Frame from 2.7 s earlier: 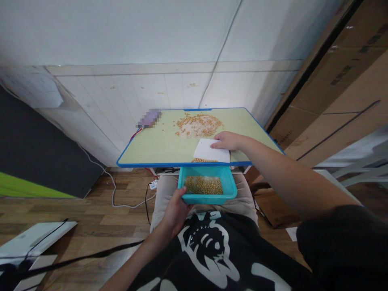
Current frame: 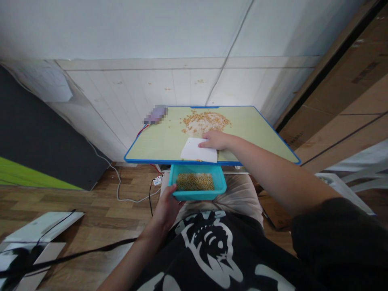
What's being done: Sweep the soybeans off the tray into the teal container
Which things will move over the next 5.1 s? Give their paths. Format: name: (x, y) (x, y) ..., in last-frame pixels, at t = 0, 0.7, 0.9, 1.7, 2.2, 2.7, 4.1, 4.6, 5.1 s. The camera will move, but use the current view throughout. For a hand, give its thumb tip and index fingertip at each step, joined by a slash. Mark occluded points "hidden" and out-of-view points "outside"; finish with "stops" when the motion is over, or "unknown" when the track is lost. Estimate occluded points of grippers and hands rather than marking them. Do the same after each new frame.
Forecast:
teal plastic container: (197, 182) (200, 183) (204, 182) (213, 184) (215, 185) stops
white plastic scraper: (199, 150) (207, 157) (210, 154) (240, 111) (233, 111) (235, 117) hidden (250, 118) (241, 116)
left hand: (177, 184)/(181, 177) (179, 185)/(183, 178) (184, 184)/(188, 177) (193, 185)/(194, 180) (195, 186)/(196, 180) stops
right hand: (199, 146)/(202, 146) (207, 152)/(210, 152) (216, 152)/(218, 151) (251, 110)/(246, 108) (243, 113)/(239, 109) (244, 119)/(241, 117) unknown

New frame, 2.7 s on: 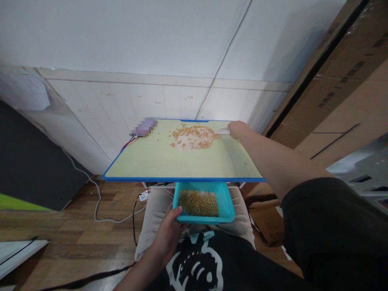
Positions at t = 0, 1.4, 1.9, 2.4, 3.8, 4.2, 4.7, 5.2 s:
white plastic scraper: (224, 131) hidden (237, 133) (229, 130) (216, 145) (212, 149) (207, 153) (207, 152)

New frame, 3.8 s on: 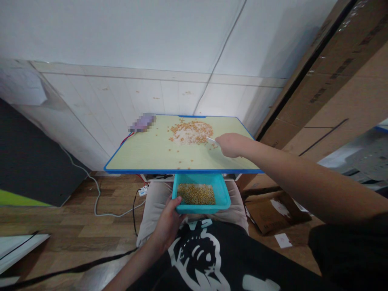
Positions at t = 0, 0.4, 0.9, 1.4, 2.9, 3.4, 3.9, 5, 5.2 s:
white plastic scraper: (213, 140) (209, 143) (205, 147) (205, 146) (145, 158) (160, 159) (177, 160) (175, 149) (177, 151)
right hand: (225, 150)/(220, 149) (222, 152)/(218, 152) (217, 156)/(214, 156) (216, 149)/(212, 148) (154, 148)/(149, 151) (169, 149)/(163, 152) (187, 151)/(180, 154) (184, 142)/(177, 143) (185, 144)/(178, 146)

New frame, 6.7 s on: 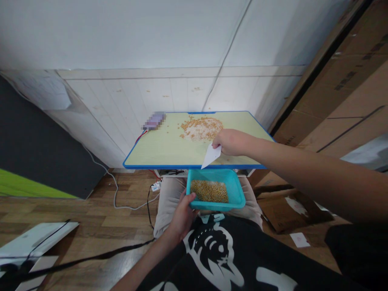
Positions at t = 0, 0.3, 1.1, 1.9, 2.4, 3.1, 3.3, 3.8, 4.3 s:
white plastic scraper: (212, 154) (212, 153) (237, 132) (222, 147) (221, 150) (220, 154) (220, 156) (221, 152) (230, 134)
right hand: (222, 147)/(213, 150) (222, 147)/(214, 150) (238, 128)/(238, 124) (224, 142)/(223, 142) (222, 145)/(221, 146) (221, 150)/(220, 151) (220, 152)/(220, 153) (222, 146)/(223, 150) (229, 133)/(233, 128)

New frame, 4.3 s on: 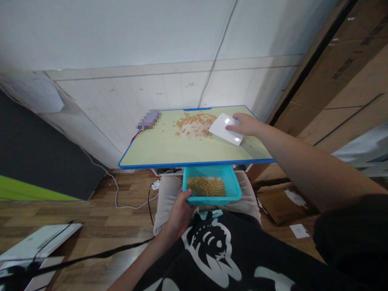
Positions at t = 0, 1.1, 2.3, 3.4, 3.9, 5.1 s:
teal plastic container: (212, 185) (210, 185) (198, 186) (186, 185) (186, 185) (167, 184)
white plastic scraper: (226, 129) (214, 133) (211, 138) (193, 148) (190, 156) (167, 147)
left hand: (191, 188)/(194, 181) (190, 189)/(192, 181) (178, 190)/(182, 181) (166, 188)/(172, 181) (166, 187)/(172, 180) (146, 190)/(153, 182)
right hand: (225, 128)/(229, 124) (211, 134)/(213, 124) (208, 138)/(211, 134) (191, 148)/(193, 140) (189, 156)/(189, 148) (165, 147)/(165, 138)

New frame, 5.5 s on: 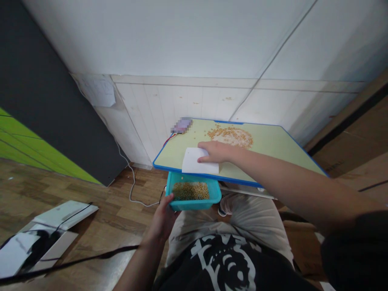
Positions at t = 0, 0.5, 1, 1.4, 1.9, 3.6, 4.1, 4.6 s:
teal plastic container: (193, 191) (201, 194) (225, 198) (229, 199) (231, 199) hidden hidden (240, 202)
white plastic scraper: (200, 161) (225, 152) (248, 156) (245, 164) (244, 167) (252, 169) (253, 169) (252, 160)
left hand: (173, 193)/(179, 187) (181, 195)/(184, 189) (205, 194)/(208, 190) (208, 194)/(212, 188) (210, 193)/(213, 187) unknown
right hand: (198, 162)/(197, 153) (225, 150)/(225, 143) (245, 154)/(246, 146) (243, 163)/(243, 156) (241, 166)/(238, 157) (248, 164)/(251, 168) (251, 163)/(252, 170) (257, 161)/(254, 162)

